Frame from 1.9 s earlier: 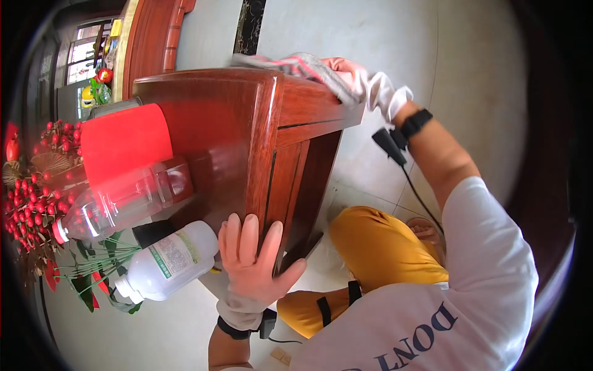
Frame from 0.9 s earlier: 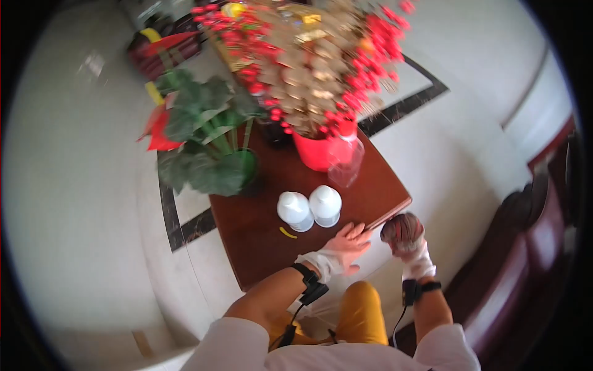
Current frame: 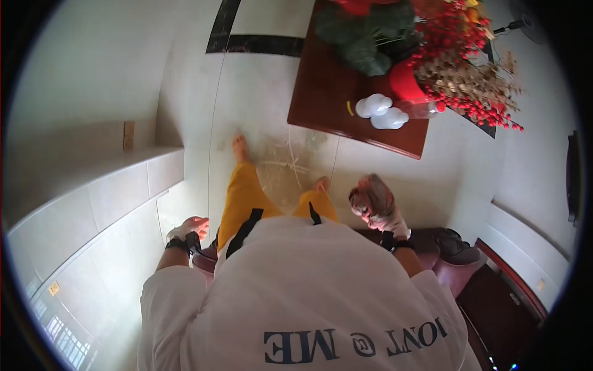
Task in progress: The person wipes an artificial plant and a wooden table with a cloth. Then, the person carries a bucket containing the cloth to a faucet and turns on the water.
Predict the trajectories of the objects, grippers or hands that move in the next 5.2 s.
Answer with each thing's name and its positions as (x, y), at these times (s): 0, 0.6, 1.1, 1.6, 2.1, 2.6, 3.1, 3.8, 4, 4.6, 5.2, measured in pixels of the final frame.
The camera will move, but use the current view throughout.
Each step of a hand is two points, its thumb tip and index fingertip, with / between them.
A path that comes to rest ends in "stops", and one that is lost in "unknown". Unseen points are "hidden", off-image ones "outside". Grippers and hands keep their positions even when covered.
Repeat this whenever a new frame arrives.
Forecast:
grey and pink cloth: (371, 196) (312, 135) (282, 16) outside outside outside hidden hidden hidden hidden outside
left hand: (208, 216)/(207, 221) (139, 109)/(140, 108) (138, 62)/(139, 65) (149, 22)/(148, 27) outside outside unknown
right hand: (378, 204)/(371, 200) (312, 129)/(308, 134) outside/(277, 3) outside outside unknown

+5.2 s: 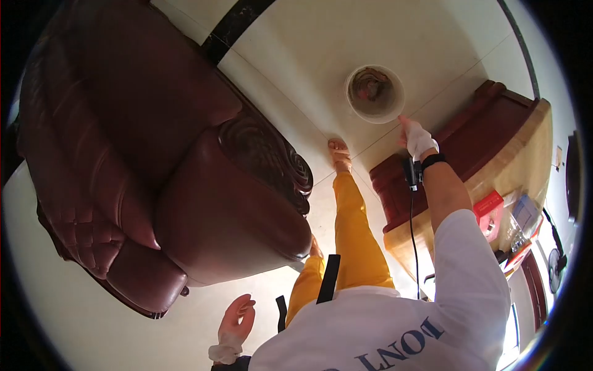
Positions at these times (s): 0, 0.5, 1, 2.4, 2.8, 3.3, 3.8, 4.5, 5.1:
grey and pink cloth: (371, 86) (371, 86) (365, 97) (371, 332) (386, 339) (409, 338) (419, 343) (419, 347) (419, 351)
white plastic bucket: (374, 94) (376, 94) (368, 99) (372, 329) (387, 337) (409, 337) (419, 343) (419, 347) (419, 350)
left hand: (252, 310)/(247, 296) (254, 298)/(250, 286) (241, 296)/(238, 284) (368, 325)/(373, 318) (389, 339)/(397, 334) (413, 338)/(418, 335) (423, 343)/(426, 341) (423, 347)/(424, 345) (423, 350)/(424, 348)
right hand: (401, 111)/(400, 122) (381, 111)/(381, 115) (373, 124)/(376, 126) (363, 343)/(359, 339) (371, 350)/(369, 346) (318, 314)/(316, 313) (363, 341)/(362, 340) (373, 339)/(372, 339) (389, 347)/(389, 347)

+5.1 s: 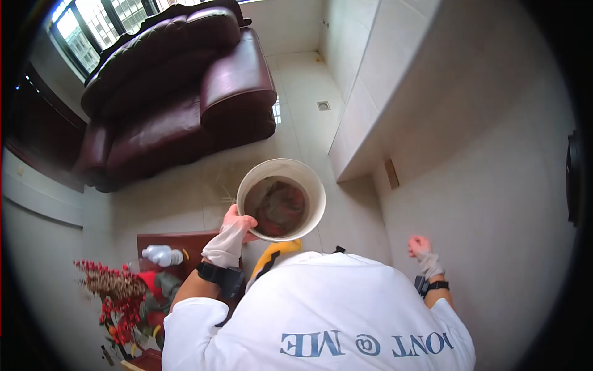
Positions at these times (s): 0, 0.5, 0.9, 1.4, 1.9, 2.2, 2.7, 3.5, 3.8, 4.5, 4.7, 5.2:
grey and pink cloth: (277, 206) (296, 88) (291, 45) (292, 30) (298, 25) (302, 32) (312, 53) (313, 62) stops
white plastic bucket: (281, 199) (299, 85) (294, 43) (295, 29) (300, 25) (305, 32) (313, 53) (316, 62) stops
left hand: (254, 220)/(251, 204) (277, 92)/(277, 90) (279, 45)/(279, 46) (282, 30)/(282, 32) (291, 24)/(290, 26) (296, 32)/(295, 33) (306, 53)/(305, 53) (307, 62)/(307, 62) stops
right hand: (409, 240)/(408, 242) (392, 217)/(392, 221) (383, 139)/(382, 143) (356, 82)/(355, 86) (353, 52)/(354, 56) (341, 24)/(345, 28) (325, 24)/(327, 24) (329, 30)/(331, 32) (327, 30)/(329, 32) (331, 29)/(332, 31) (331, 26)/(336, 29) (327, 28)/(331, 32)

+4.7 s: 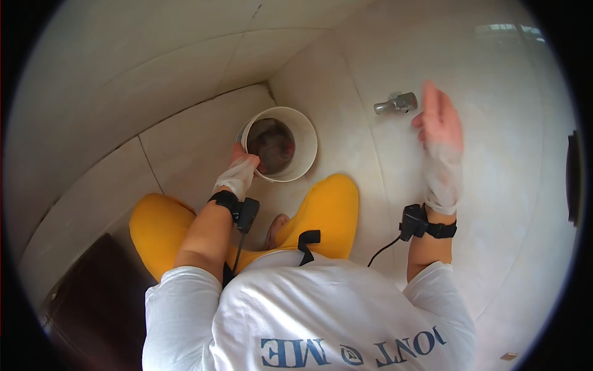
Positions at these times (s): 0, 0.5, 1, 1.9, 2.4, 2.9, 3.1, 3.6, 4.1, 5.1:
grey and pink cloth: (271, 145) (275, 143) (277, 143) (277, 142) (279, 139) (279, 139) (276, 135) (274, 129) stops
white plastic bucket: (279, 144) (283, 143) (284, 142) (285, 140) (287, 138) (287, 137) (284, 133) (283, 126) stops
left hand: (252, 157)/(244, 143) (258, 155)/(249, 143) (259, 156)/(250, 143) (258, 153)/(251, 139) (262, 150)/(254, 135) (260, 149)/(253, 132) (257, 145)/(248, 128) (256, 138)/(247, 124) (257, 137)/(248, 123) (252, 137)/(244, 122)
right hand: (430, 90)/(430, 91) (406, 88)/(405, 100) (409, 87)/(411, 98) (406, 83)/(416, 94) (407, 77)/(419, 90) (414, 81)/(420, 95) (413, 82)/(420, 96) (417, 79)/(422, 95) (420, 77)/(424, 96) (449, 82)/(433, 96)

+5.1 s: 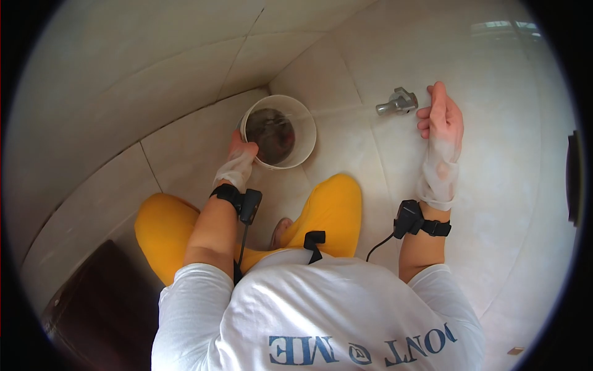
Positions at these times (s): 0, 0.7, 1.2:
right hand: (438, 83)/(423, 97) (404, 76)/(401, 85) (405, 73)/(406, 91)

